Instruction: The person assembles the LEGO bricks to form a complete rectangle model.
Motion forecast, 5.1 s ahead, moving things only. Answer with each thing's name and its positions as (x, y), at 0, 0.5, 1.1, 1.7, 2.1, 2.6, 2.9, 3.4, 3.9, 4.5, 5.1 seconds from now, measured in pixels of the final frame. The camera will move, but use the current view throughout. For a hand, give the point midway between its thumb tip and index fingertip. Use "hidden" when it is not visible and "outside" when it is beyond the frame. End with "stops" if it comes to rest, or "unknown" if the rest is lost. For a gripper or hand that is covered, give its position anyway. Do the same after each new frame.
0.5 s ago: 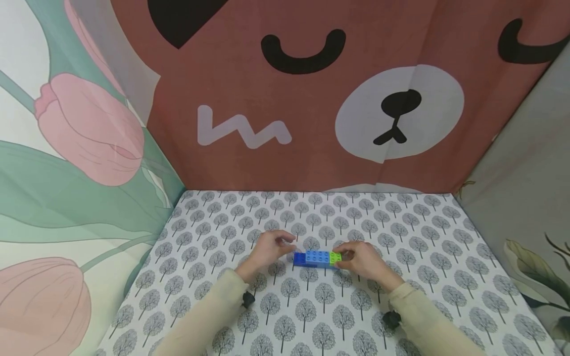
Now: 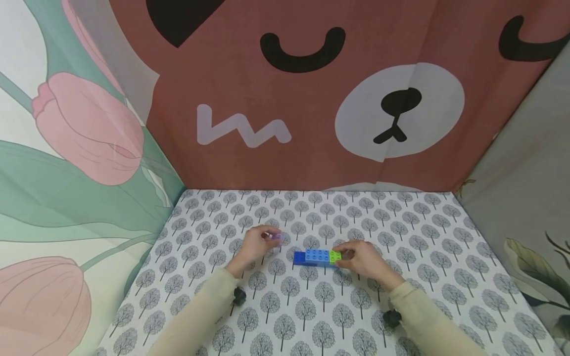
small purple LEGO brick: (277, 237) (277, 239) (277, 241) (282, 243) (289, 247) (296, 251) (298, 253) stops
left hand: (283, 238) (278, 238) (279, 242) (284, 244) (291, 248) (298, 253) (300, 255) stops

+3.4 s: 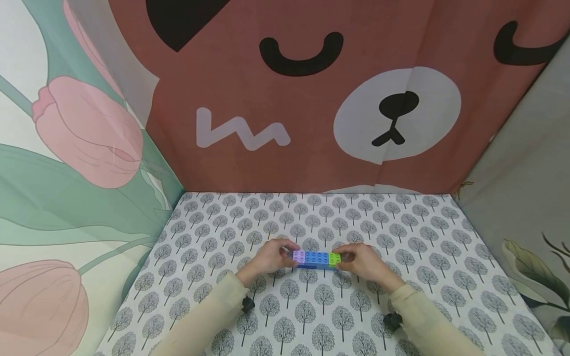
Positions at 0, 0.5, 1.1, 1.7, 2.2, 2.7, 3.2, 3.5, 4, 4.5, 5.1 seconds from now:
left hand: (301, 259) (301, 259) (302, 258) (302, 259) (302, 258) (304, 259) (303, 260) (302, 258) (301, 250) stops
right hand: (337, 261) (337, 261) (337, 260) (337, 260) (337, 261) (337, 260) (337, 260) (338, 259) (338, 252) stops

